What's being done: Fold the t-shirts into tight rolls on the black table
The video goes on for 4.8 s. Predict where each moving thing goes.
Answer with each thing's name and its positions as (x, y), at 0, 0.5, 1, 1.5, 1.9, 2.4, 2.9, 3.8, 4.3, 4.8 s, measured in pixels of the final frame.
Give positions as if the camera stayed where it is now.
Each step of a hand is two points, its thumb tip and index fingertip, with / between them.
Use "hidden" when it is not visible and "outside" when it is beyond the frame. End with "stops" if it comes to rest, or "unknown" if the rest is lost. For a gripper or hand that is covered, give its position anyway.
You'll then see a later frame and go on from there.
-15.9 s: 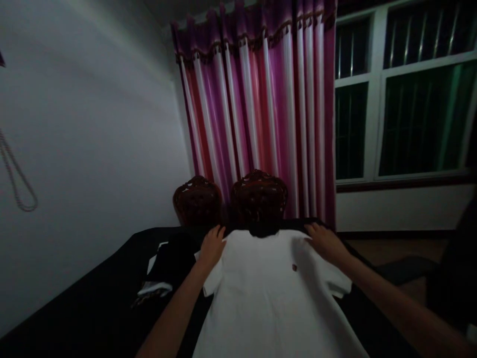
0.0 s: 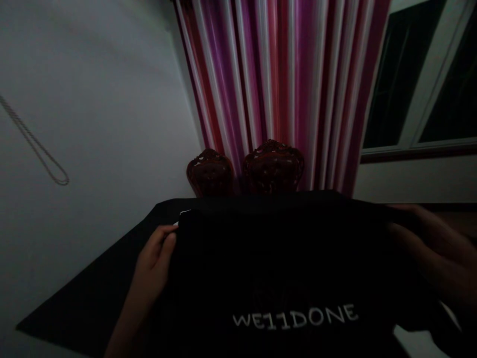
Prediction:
black WE11DONE t-shirt: (287, 288) (285, 278) (292, 275) (286, 276) (287, 282) (249, 286) (229, 289) (251, 276) (258, 281) (265, 304)
left hand: (176, 234)/(180, 232) (247, 270)/(248, 261) (245, 276)/(246, 278) (364, 325)/(336, 306) (357, 313)/(351, 318) (246, 307)/(250, 321) (209, 260)/(205, 265) (256, 256)/(256, 244) (241, 342)/(247, 312) (234, 310)/(237, 302)
right hand: (371, 217)/(361, 206) (343, 241)/(343, 237) (336, 245)/(347, 243) (339, 239)/(343, 239) (336, 232)/(338, 230) (225, 223)/(227, 222) (234, 250)/(234, 241) (247, 328)/(238, 309) (296, 325)/(275, 313) (302, 328)/(294, 316)

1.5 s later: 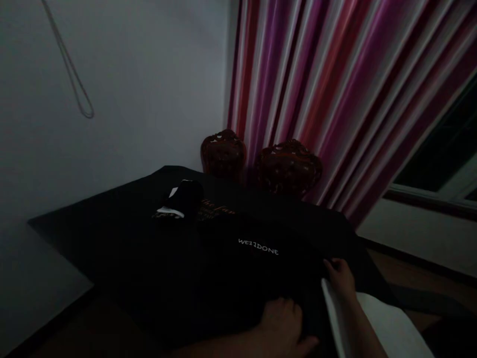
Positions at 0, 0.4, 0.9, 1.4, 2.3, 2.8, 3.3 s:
black WE11DONE t-shirt: (257, 271) (256, 277) (219, 265) (201, 261) (224, 257) (228, 264) (225, 286)
left hand: (314, 343)/(294, 316) (312, 330)/(304, 332) (210, 281)/(209, 294) (192, 230)/(188, 233) (237, 243)/(241, 233) (194, 307)/(209, 286) (198, 279)/(203, 274)
right hand: (325, 259)/(329, 261) (324, 251)/(327, 250) (219, 203)/(221, 203) (218, 230)/(221, 223) (204, 299)/(203, 281) (249, 315)/(234, 298) (252, 320)/(250, 307)

